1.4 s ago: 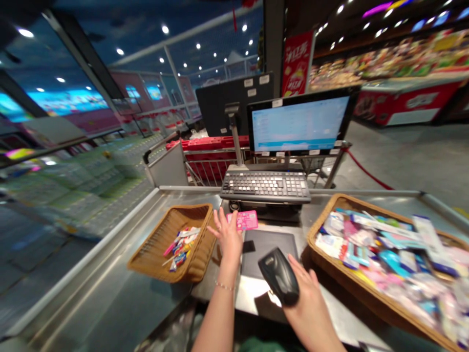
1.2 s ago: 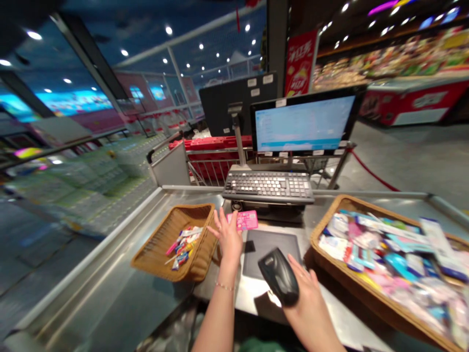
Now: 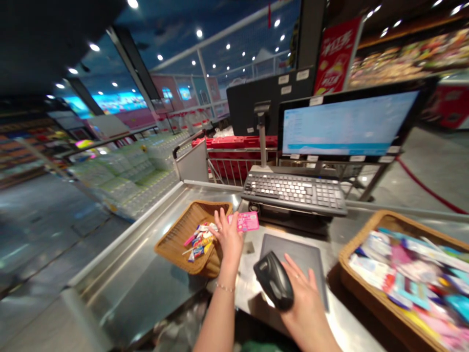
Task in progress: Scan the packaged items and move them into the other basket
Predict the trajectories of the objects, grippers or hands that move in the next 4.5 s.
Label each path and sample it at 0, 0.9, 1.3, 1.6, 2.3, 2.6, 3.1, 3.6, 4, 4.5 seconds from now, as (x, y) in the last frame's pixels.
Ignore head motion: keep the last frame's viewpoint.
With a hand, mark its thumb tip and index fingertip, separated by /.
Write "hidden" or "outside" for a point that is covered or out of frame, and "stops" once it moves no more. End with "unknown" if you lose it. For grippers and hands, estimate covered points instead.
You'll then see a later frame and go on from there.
black barcode scanner: (274, 280) (258, 274) (252, 274) (250, 275) (257, 276) (261, 277) (269, 280) (276, 282) (283, 283) (291, 283)
pink snack packet: (248, 221) (237, 221) (230, 222) (223, 224) (197, 243) stops
left hand: (239, 232)/(237, 213) (226, 231)/(225, 213) (220, 233)/(217, 216) (218, 234)/(210, 219) (225, 233)/(218, 218) (229, 233)/(222, 217) (237, 233)/(231, 215) (245, 233)/(239, 215) (253, 232)/(247, 214) (260, 231)/(256, 213)
right hand: (282, 294)/(270, 266) (266, 288)/(256, 262) (254, 286)/(249, 263) (255, 287)/(247, 263) (260, 289)/(254, 264) (266, 290)/(259, 265) (276, 294)/(265, 265) (285, 297)/(272, 268) (294, 299)/(281, 269) (299, 300)/(288, 269)

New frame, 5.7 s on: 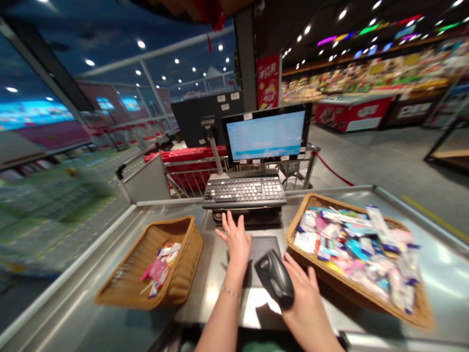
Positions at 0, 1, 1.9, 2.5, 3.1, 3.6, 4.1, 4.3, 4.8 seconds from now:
black barcode scanner: (275, 278) (289, 280) (300, 284) (312, 288) (321, 290) (333, 294) (340, 296) stops
left hand: (247, 234)/(242, 217) (265, 234)/(262, 216) (281, 237)/(279, 218) (296, 242)/(297, 222) (310, 246)/(311, 226) (330, 257)/(333, 238) (352, 264)/(345, 256) (358, 271)/(356, 265) (351, 274)/(354, 264)
right hand: (285, 296)/(272, 266) (299, 301)/(287, 266) (312, 302)/(298, 268) (320, 305)/(307, 271) (327, 311)/(317, 273) (339, 312)/(330, 278) (347, 313)/(340, 279) (347, 313)/(339, 278) (351, 313)/(344, 277)

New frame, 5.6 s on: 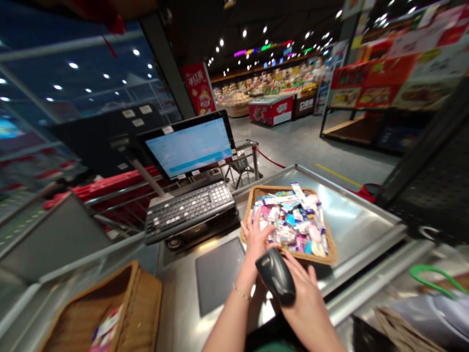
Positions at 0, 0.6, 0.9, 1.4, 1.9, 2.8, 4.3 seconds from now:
black barcode scanner: (276, 276) (262, 279) (256, 279) (248, 281) (244, 284) (232, 296) (225, 304)
small white-silver snack packet: (282, 236) (261, 235) (254, 234) (241, 235) (231, 237) (208, 252) (190, 266)
left hand: (277, 241)/(276, 229) (259, 242)/(253, 230) (250, 243)/(246, 230) (238, 242)/(233, 231) (228, 246)/(222, 236) (206, 262)/(199, 252) (188, 277)/(180, 268)
right hand: (283, 289)/(270, 260) (272, 294)/(257, 266) (265, 290)/(251, 266) (257, 294)/(243, 269) (254, 299)/(238, 272) (244, 306)/(228, 285) (234, 317)/(220, 297)

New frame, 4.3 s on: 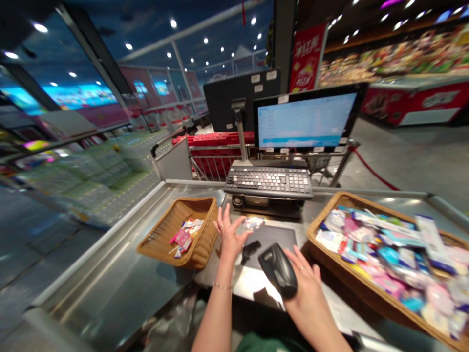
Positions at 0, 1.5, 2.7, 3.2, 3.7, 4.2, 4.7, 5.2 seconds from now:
black barcode scanner: (278, 270) (254, 269) (235, 268) (228, 269) (230, 266) (235, 266) (243, 266) (257, 266)
small white-silver snack packet: (254, 223) (231, 224) (209, 228) (199, 230) (192, 228) stops
left hand: (250, 230)/(246, 219) (226, 231)/(223, 221) (205, 237)/(200, 226) (196, 239)/(189, 230) (192, 233)/(187, 224) (203, 230)/(198, 220) (214, 228)/(211, 217) unknown
right hand: (284, 285)/(274, 261) (256, 281)/(249, 259) (239, 278)/(231, 258) (233, 278)/(224, 258) (234, 274)/(227, 256) (235, 275)/(232, 256) (242, 278)/(240, 255) (259, 277)/(254, 255)

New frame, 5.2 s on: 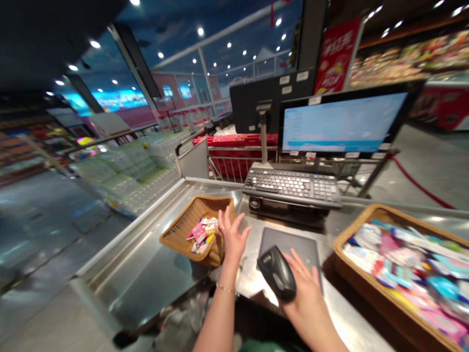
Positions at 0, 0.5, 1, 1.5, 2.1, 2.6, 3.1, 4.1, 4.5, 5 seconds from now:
black barcode scanner: (277, 273) (295, 275) (311, 278) (322, 280) (342, 290) (363, 304) (384, 319) outside outside outside
right hand: (279, 285)/(274, 260) (304, 293)/(292, 263) (319, 295)/(308, 266) (334, 299)/(321, 267) (355, 316)/(342, 276) (378, 332)/(366, 289) (400, 350)/(387, 302) outside/(429, 337) outside/(438, 342) outside/(426, 338)

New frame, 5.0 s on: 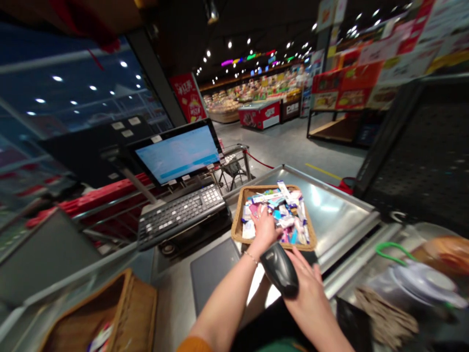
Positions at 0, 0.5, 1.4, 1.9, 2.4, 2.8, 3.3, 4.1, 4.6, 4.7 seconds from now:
black barcode scanner: (280, 270) (275, 273) (260, 276) (245, 277) (235, 280) (230, 281) (223, 283) (209, 286) (204, 285) (204, 284)
small white printed snack packet: (286, 222) (276, 222) (253, 226) (236, 229) (223, 234) (214, 241) (204, 247) (185, 258) (177, 260) (176, 260)
left hand: (282, 230)/(276, 224) (270, 231)/(267, 221) (245, 237)/(243, 230) (229, 241)/(227, 234) (217, 247)/(214, 240) (207, 253)/(205, 246) (198, 260)/(195, 252) (178, 274)/(174, 265) (169, 276)/(166, 268) (169, 277)/(165, 268)
right hand: (288, 281)/(276, 258) (286, 284)/(273, 260) (271, 288)/(258, 263) (256, 288)/(243, 266) (244, 290)/(232, 269) (233, 293)/(226, 271) (227, 293)/(220, 273) (214, 294)/(206, 278) (210, 292)/(202, 280) (209, 294)/(202, 281)

